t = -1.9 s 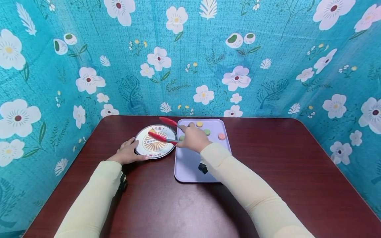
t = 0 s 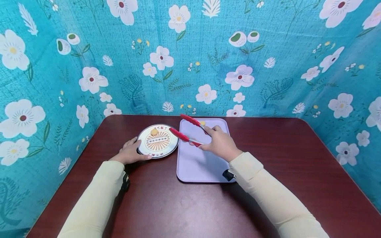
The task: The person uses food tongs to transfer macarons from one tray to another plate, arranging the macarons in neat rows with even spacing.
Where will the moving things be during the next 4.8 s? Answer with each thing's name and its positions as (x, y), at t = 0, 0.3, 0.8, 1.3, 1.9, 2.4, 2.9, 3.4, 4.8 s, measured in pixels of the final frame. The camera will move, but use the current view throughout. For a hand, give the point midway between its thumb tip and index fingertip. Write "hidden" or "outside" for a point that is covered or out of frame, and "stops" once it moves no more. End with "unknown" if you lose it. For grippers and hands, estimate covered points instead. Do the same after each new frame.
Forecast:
red-tipped food tongs: (192, 132) (194, 132) (200, 132) (203, 131) (207, 131) (209, 130) (211, 130) stops
right hand: (205, 138) (207, 138) (213, 139) (217, 138) (220, 138) (222, 137) (223, 136) stops

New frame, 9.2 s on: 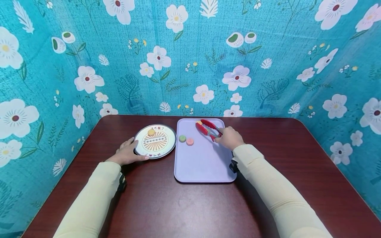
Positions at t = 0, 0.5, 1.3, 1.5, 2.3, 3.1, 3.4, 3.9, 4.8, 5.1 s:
red-tipped food tongs: (210, 131) (210, 131) (210, 130) (209, 131) (207, 131) (203, 130) (202, 130) (200, 130) (196, 131) (195, 131)
yellow macaron: (199, 123) (200, 123) (198, 122) (197, 122) (194, 122) (190, 121) (189, 121) (186, 121) (183, 121) (181, 122)
right hand: (220, 136) (221, 136) (221, 135) (220, 136) (218, 137) (215, 136) (213, 137) (211, 136) (208, 137) (207, 137)

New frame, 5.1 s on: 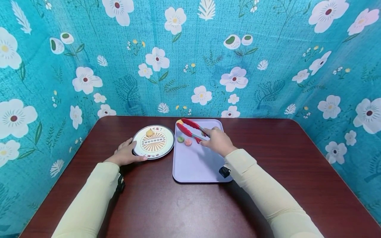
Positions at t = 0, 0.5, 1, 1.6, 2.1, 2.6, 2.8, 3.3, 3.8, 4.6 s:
red-tipped food tongs: (193, 131) (190, 132) (188, 132) (185, 133) (183, 134) (181, 134) (181, 135) (179, 135) (177, 136) (175, 136)
yellow macaron: (180, 122) (177, 123) (175, 123) (172, 125) (170, 127) (169, 128) (168, 128) (167, 129) (165, 130) (163, 131)
right hand: (205, 137) (202, 137) (200, 137) (197, 138) (194, 139) (193, 139) (192, 139) (190, 140) (188, 140) (186, 141)

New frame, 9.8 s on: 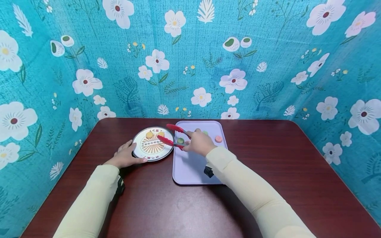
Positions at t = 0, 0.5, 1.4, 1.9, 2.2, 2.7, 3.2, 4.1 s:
red-tipped food tongs: (176, 138) (177, 136) (185, 138) (189, 139) (191, 141) (194, 142) (197, 144) (202, 146)
right hand: (188, 141) (189, 141) (197, 144) (201, 146) (203, 147) (206, 149) (210, 151) (215, 152)

